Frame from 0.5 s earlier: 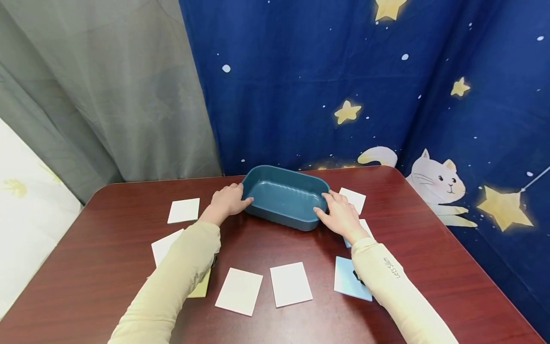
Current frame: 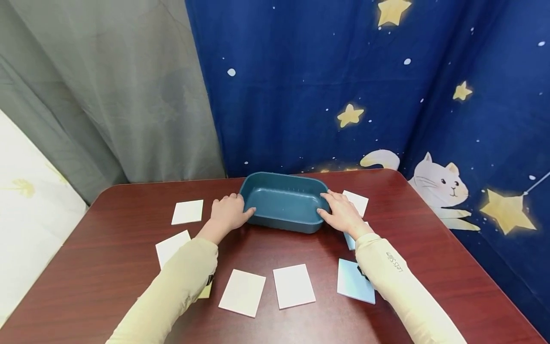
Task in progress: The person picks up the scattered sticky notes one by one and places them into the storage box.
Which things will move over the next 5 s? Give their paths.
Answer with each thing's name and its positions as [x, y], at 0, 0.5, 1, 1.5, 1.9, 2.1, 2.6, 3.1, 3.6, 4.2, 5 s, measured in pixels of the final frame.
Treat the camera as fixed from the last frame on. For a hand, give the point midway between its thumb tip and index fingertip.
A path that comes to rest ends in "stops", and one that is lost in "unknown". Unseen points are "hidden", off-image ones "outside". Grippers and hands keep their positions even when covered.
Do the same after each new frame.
left hand: [241, 205] [237, 223] [236, 228] [236, 228] [239, 207] [239, 207] [240, 208] [241, 209] [242, 212] unknown
right hand: [315, 202] [312, 202] [311, 202] [311, 202] [311, 203] [311, 203] [311, 201] [338, 187] [350, 185] [349, 186] [345, 199]

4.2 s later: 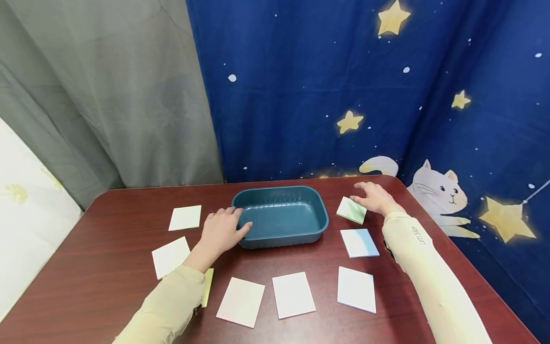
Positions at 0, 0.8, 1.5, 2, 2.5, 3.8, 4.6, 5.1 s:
right hand: [349, 192] [345, 205] [344, 207] [345, 207] [344, 207] [343, 209] [347, 203] [348, 199]

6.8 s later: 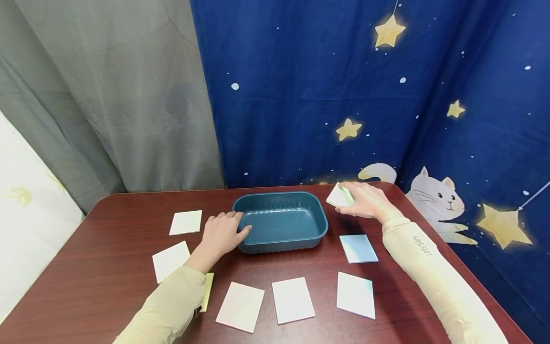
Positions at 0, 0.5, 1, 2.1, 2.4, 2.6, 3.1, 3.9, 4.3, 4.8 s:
pale green sticky note pad: [341, 197] [332, 196] [323, 198] [306, 206] [304, 210] [303, 212] [303, 215] [300, 223] [301, 225] [301, 228]
right hand: [334, 197] [324, 197] [315, 198] [299, 209] [296, 213] [295, 215] [293, 218] [290, 225] stops

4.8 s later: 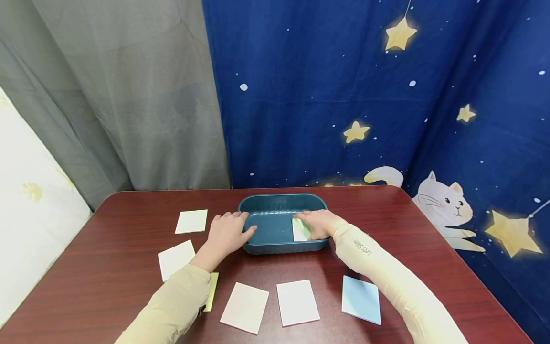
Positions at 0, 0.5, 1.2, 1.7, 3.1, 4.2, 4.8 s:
right hand: [295, 229] [295, 229] [294, 230] [297, 224] [311, 214] [321, 210] [330, 208]

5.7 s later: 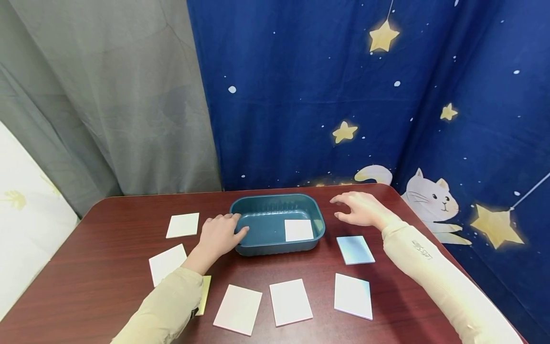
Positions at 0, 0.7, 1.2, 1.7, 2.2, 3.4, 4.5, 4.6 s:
right hand: [329, 209] [335, 217] [336, 221] [338, 227] [340, 230] [345, 238] [346, 244] [346, 244]

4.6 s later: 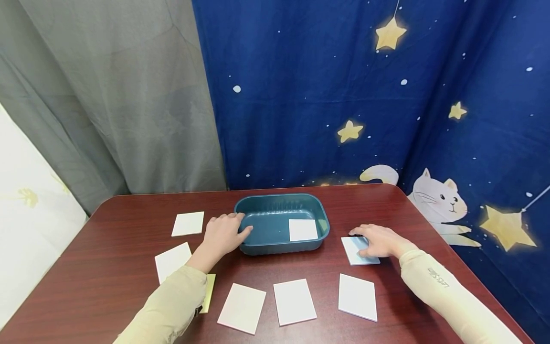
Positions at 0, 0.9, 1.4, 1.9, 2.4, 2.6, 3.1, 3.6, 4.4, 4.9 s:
light blue sticky note pad: [361, 250] [362, 251] [363, 252] [363, 251] [363, 247] [361, 245] [359, 234] [359, 221] [352, 210] [339, 205]
right hand: [351, 245] [351, 246] [352, 248] [354, 246] [355, 237] [356, 234] [355, 224] [356, 211] [349, 200] [337, 195]

